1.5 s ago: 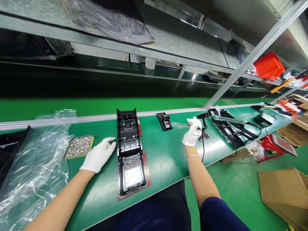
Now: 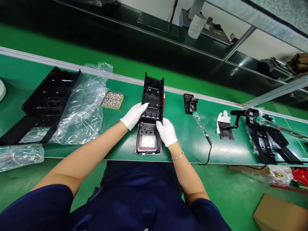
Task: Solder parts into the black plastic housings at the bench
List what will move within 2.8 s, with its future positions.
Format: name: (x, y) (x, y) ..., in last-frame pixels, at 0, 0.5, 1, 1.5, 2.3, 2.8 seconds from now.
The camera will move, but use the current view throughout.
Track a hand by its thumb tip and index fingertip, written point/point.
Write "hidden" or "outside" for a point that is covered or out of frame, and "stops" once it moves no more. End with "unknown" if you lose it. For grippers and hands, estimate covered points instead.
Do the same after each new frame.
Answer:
long black plastic housing: (152, 114) (150, 109) (151, 114) (146, 108) (148, 108) (150, 110)
left hand: (149, 104)/(152, 109) (140, 101)/(145, 98) (142, 102)/(147, 101) (140, 105)/(143, 97) (138, 107)/(140, 100) (141, 108)/(141, 101)
right hand: (156, 121)/(158, 122) (162, 149)/(162, 138) (163, 151)/(163, 140) (162, 155)/(159, 141) (164, 155)/(161, 146) (164, 155)/(163, 146)

